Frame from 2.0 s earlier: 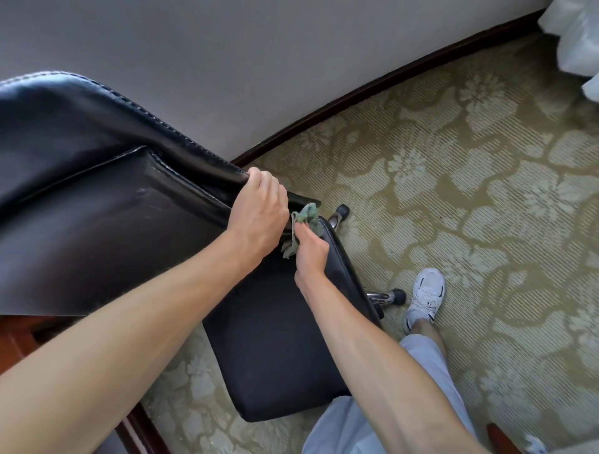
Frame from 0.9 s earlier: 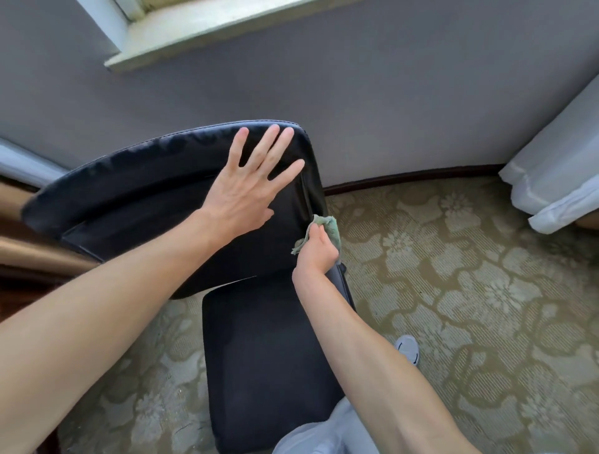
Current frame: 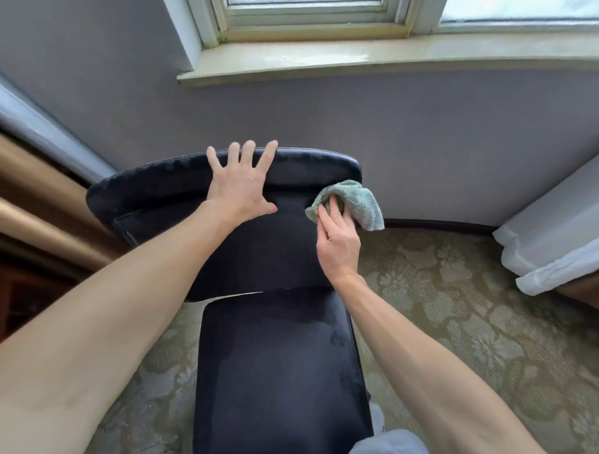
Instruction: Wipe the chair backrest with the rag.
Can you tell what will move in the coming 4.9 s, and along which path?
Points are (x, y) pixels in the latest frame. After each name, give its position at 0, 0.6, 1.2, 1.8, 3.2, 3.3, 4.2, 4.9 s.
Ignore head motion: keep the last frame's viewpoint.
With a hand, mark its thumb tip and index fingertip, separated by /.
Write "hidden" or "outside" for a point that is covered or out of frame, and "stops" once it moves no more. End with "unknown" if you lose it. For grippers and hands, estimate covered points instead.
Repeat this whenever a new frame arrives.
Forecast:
green cleaning rag: (350, 202) (284, 149) (266, 152) (228, 157) (53, 224) (29, 235) (51, 226) (46, 271)
black leather swivel chair: (262, 276) (252, 282) (227, 279) (224, 280) (133, 333) (129, 334) (120, 337) (110, 356)
left hand: (277, 206)/(271, 140) (230, 213)/(201, 145) (188, 214)/(171, 150) (150, 227)/(146, 160) (31, 300)/(25, 241) (32, 299)/(26, 242) (57, 308)/(20, 230) (54, 335)/outside
right hand: (322, 219)/(321, 205) (278, 175)/(268, 175) (264, 164)/(255, 161) (225, 164)/(217, 148) (44, 244)/(46, 212) (29, 251)/(24, 231) (63, 254)/(50, 234) (62, 309)/(43, 284)

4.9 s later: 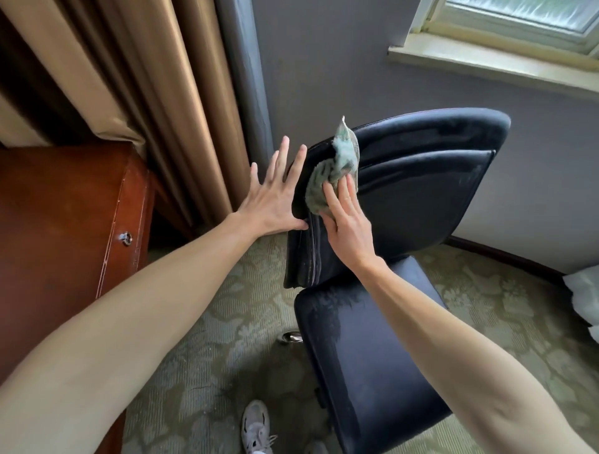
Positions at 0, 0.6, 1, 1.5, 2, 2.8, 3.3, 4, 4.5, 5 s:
green cleaning rag: (334, 170) (330, 183) (330, 195) (328, 210) (333, 229) (330, 213) (327, 229) (323, 246) (322, 270) (327, 270)
black leather swivel chair: (384, 257) (367, 287) (361, 295) (365, 293) (366, 281) (371, 264) (364, 270) (360, 282) (360, 290) (360, 293)
left hand: (310, 230)/(303, 146) (315, 234)/(291, 166) (316, 255)/(296, 205) (324, 260)/(305, 212) (340, 209)/(333, 163) (341, 186)/(329, 140) (335, 203)/(318, 150) (327, 216)/(318, 169) (319, 239)/(308, 200) (319, 254)/(317, 223)
right hand: (326, 209)/(327, 181) (325, 215)/(330, 187) (322, 220)/(322, 198) (323, 230)/(319, 209) (335, 245)/(329, 233) (323, 227)/(324, 210) (321, 243)/(323, 224) (313, 256)/(314, 239) (315, 282)/(315, 265) (321, 280)/(324, 263)

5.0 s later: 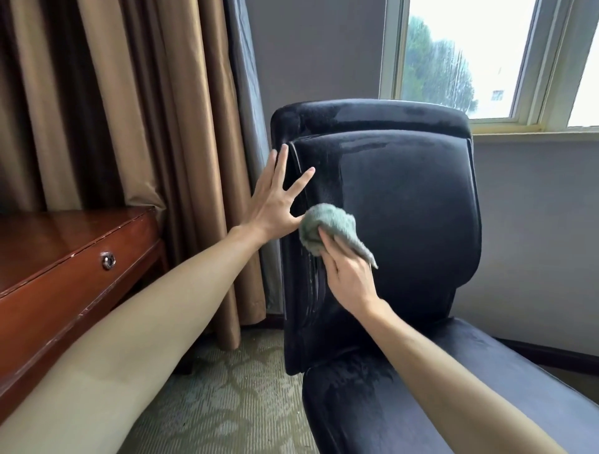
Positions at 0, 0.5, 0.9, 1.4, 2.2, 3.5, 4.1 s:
green cleaning rag: (330, 230) (335, 258) (327, 282) (327, 244) (338, 232) (354, 225) (346, 242)
black leather swivel chair: (386, 276) (392, 280) (396, 280) (398, 278) (399, 278) (403, 274) (404, 278)
left hand: (318, 212)/(310, 166) (319, 213)/(317, 177) (316, 213)/(316, 179) (314, 207)/(316, 178) (319, 211)/(320, 178) (327, 212)/(328, 180) (319, 222)/(325, 193)
right hand: (326, 248)/(326, 222) (339, 280)/(329, 257) (329, 300)/(318, 283) (310, 268)/(321, 244) (342, 251)/(332, 226) (350, 239)/(348, 214) (340, 256)/(337, 234)

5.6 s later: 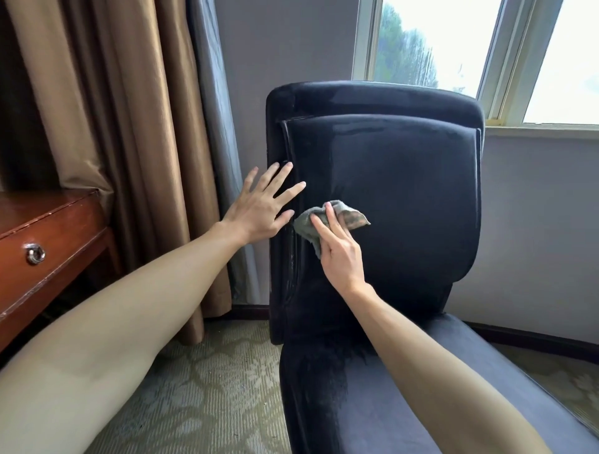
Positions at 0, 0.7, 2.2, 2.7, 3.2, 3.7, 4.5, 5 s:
green cleaning rag: (326, 222) (308, 243) (275, 153) (280, 156) (277, 159) (263, 217) (253, 237) (252, 217)
black leather swivel chair: (376, 267) (381, 279) (356, 246) (360, 249) (360, 255) (345, 262) (339, 267) (340, 274)
left hand: (291, 211)/(300, 180) (296, 244)/(305, 212) (274, 157)/(271, 139) (282, 167)/(272, 139) (276, 170)/(271, 145) (257, 229)/(253, 204) (248, 248)/(242, 226) (249, 229)/(242, 210)
right hand: (324, 235)/(315, 217) (311, 244)/(320, 214) (278, 204)/(295, 149) (286, 210)/(301, 160) (285, 220)/(300, 168) (276, 226)/(287, 176) (271, 233)/(280, 185) (266, 261)/(290, 207)

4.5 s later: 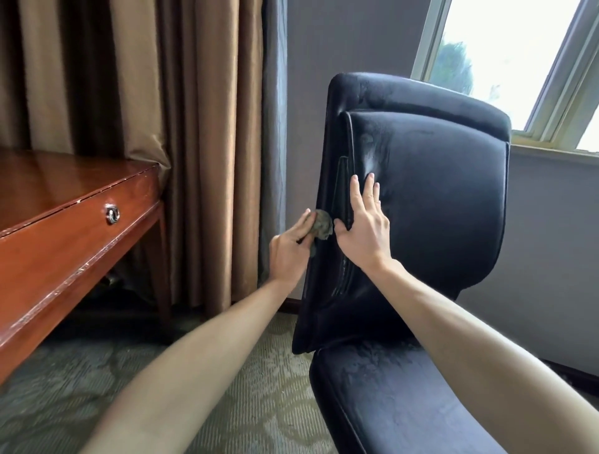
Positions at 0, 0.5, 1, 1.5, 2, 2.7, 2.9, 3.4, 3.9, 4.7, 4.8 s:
green cleaning rag: (320, 225) (324, 205) (326, 209) (321, 235) (309, 305) (314, 279) (324, 256) (336, 230) (347, 219) (340, 254) (332, 241)
black leather swivel chair: (407, 262) (407, 269) (407, 267) (407, 271) (407, 272) (409, 275) (410, 275) (420, 278) (432, 276) (441, 275) (441, 275)
left hand: (314, 234)/(311, 212) (319, 215)/(315, 197) (318, 220)/(314, 198) (317, 242)/(311, 222) (307, 309)/(303, 288) (311, 286)/(306, 266) (318, 259)/(314, 240) (341, 240)/(335, 222) (339, 225)/(333, 208) (335, 268)/(330, 257) (319, 249)/(315, 235)
right hand: (341, 222)/(357, 177) (330, 249)/(365, 200) (335, 251)/(358, 203) (334, 251)/(358, 206) (333, 252)/(357, 205) (333, 252)/(355, 206) (343, 248)/(363, 210) (370, 245)/(376, 213) (366, 256)/(376, 221) (363, 271)/(374, 227) (365, 271)/(375, 228)

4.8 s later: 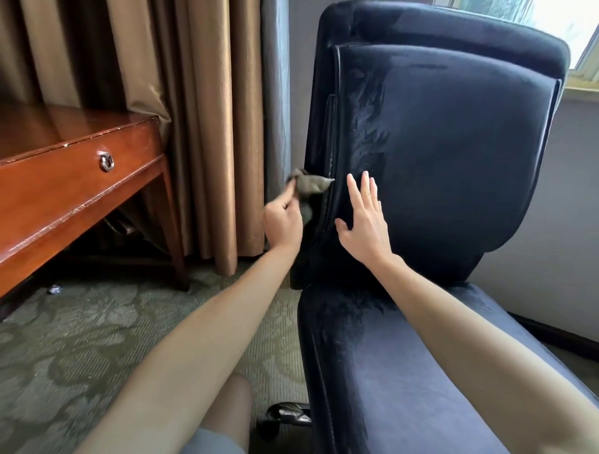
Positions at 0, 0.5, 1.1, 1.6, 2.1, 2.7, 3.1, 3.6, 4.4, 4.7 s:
green cleaning rag: (308, 188) (315, 193) (304, 245) (314, 246) (315, 239) (316, 247) (319, 257) (306, 229) (323, 291) (326, 291)
black leather swivel chair: (419, 225) (421, 226) (422, 227) (426, 227) (428, 230) (425, 232) (426, 233) (423, 232) (430, 249) (429, 251)
left hand: (293, 196)/(291, 182) (307, 187)/(301, 176) (297, 246)/(300, 234) (315, 248)/(312, 238) (312, 241)/(313, 230) (315, 241)/(314, 232) (313, 252)/(314, 242) (306, 239)/(306, 225) (308, 303)/(327, 297) (306, 303)/(328, 301)
right hand: (342, 220)/(353, 174) (344, 222)/(354, 176) (335, 225)/(355, 177) (335, 231)/(353, 186) (338, 232)/(352, 192) (342, 234)/(353, 194) (346, 235)/(354, 196) (345, 236)/(354, 198) (349, 261)/(351, 221) (353, 260)/(353, 222)

